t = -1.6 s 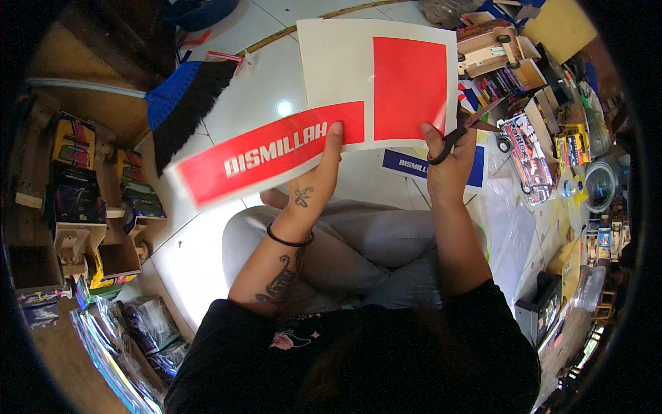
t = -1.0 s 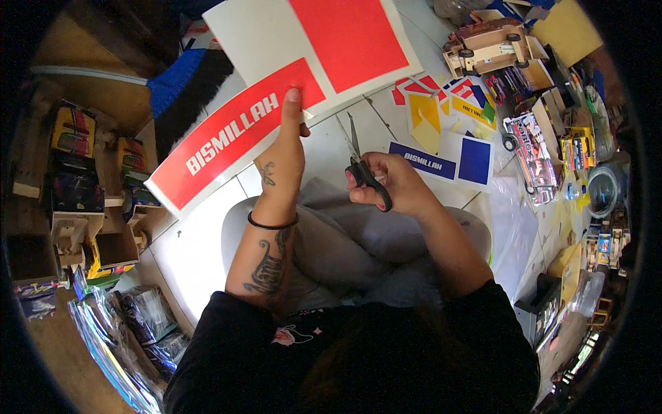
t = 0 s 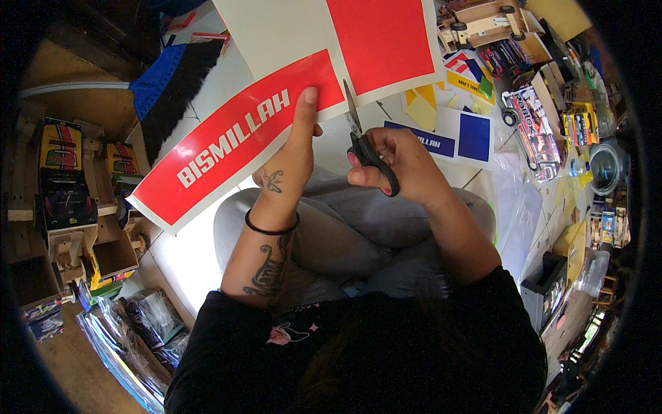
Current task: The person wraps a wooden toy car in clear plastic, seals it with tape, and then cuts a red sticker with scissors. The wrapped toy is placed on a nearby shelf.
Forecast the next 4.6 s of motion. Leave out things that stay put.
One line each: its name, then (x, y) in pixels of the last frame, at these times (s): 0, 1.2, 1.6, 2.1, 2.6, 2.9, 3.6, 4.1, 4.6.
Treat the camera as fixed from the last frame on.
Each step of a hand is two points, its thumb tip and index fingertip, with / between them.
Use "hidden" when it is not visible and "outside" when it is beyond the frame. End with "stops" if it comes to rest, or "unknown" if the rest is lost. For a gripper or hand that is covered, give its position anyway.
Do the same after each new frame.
red BISMILLAH sticker: (236, 136) (239, 135) (243, 136) (248, 136) (253, 135) (256, 135) (264, 136) (266, 136) (270, 135)
black-handled scissors: (362, 143) (364, 142) (364, 140) (366, 136) (369, 134) (371, 135) (378, 133) stops
plain red rectangle sticker on white backing: (381, 41) (385, 42) (389, 42) (396, 45) (400, 47) (402, 48) (406, 50) (403, 51) (409, 54)
left hand: (312, 86)/(309, 104) (321, 89)/(312, 108) (322, 92)/(314, 105) (330, 96)/(318, 104) unknown
right hand: (342, 181)/(359, 165) (340, 178)/(360, 162) (340, 177)/(361, 160) (340, 172)/(364, 160) (343, 167)/(363, 154) (345, 166)/(364, 155) (345, 158)/(365, 152) (347, 155)/(361, 146) (350, 151)/(357, 132)

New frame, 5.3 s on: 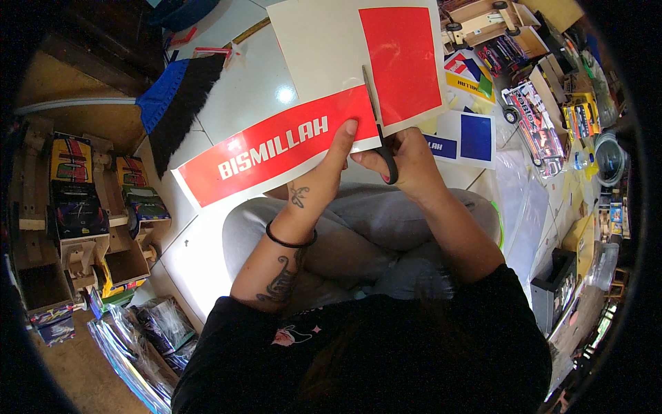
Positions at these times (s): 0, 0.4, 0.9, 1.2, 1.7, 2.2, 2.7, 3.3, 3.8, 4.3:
red BISMILLAH sticker: (274, 146) (275, 146) (244, 73) (278, 72) (261, 59) (252, 52) (275, 54) stops
black-handled scissors: (382, 139) (381, 138) (415, 97) (423, 90) (422, 109) (354, 158) (358, 146) stops
plain red rectangle sticker on white backing: (401, 62) (400, 62) (305, 152) (353, 168) (345, 144) (331, 137) (353, 137) (357, 133) stops
left hand: (354, 122)/(343, 130) (354, 122)/(344, 131) (275, 97)/(278, 96) (304, 107)/(309, 103) (286, 90)/(290, 96) (275, 87)/(277, 89) (300, 91)/(303, 94) (300, 91)/(302, 93) (300, 90)/(303, 95) (305, 92)/(306, 97)
right hand: (350, 158)/(355, 127) (350, 157)/(355, 133) (380, 145)/(389, 107) (385, 114)/(401, 87) (393, 112)/(420, 85) (344, 187)/(355, 177) (343, 177)/(357, 164) stops

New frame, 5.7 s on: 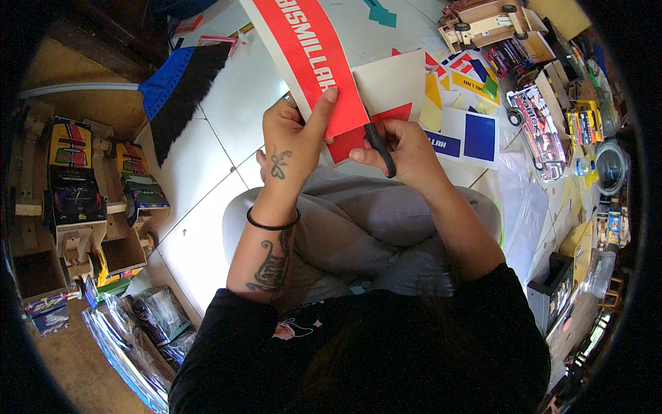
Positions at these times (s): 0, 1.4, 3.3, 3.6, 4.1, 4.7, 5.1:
red BISMILLAH sticker: (308, 46) (353, 70) (254, 132) (257, 126) stops
black-handled scissors: (372, 132) (422, 90) (367, 145) (368, 137) stops
plain red rectangle sticker on white backing: (372, 126) hidden (374, 102) stops
left hand: (331, 88)/(330, 93) (366, 117)/(366, 121) (309, 85)/(319, 117) (321, 84)/(327, 112) (328, 88)/(333, 110) stops
right hand: (346, 159)/(373, 152) (398, 106)/(389, 93) (347, 175)/(367, 162) (350, 170)/(366, 158) stops

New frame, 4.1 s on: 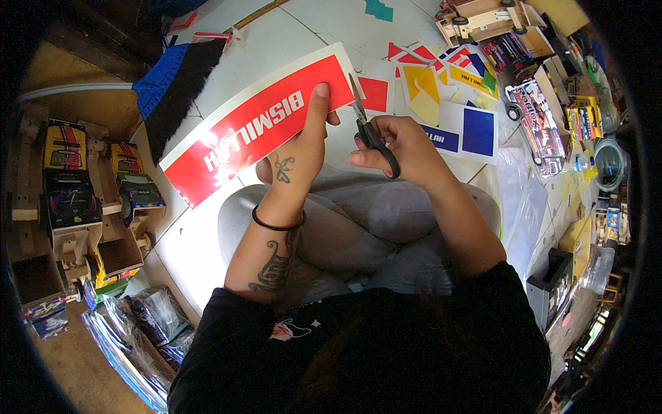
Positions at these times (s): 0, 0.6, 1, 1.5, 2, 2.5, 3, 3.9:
red BISMILLAH sticker: (254, 124) (254, 125) (254, 126) (254, 126) (254, 126) (255, 126) (259, 127) (268, 130)
left hand: (322, 83)/(328, 105) (321, 85)/(325, 100) (320, 84)/(325, 103) (320, 85)/(325, 100) (321, 84)/(325, 98) (321, 84)/(327, 101) (328, 84)/(333, 109) (339, 92)/(342, 112)
right hand: (346, 164)/(363, 149) (346, 163)/(363, 151) (346, 163)/(363, 150) (346, 162)/(363, 150) (345, 164)/(364, 150) (343, 162)/(371, 155) (345, 160)/(371, 152) (347, 154)/(377, 151)

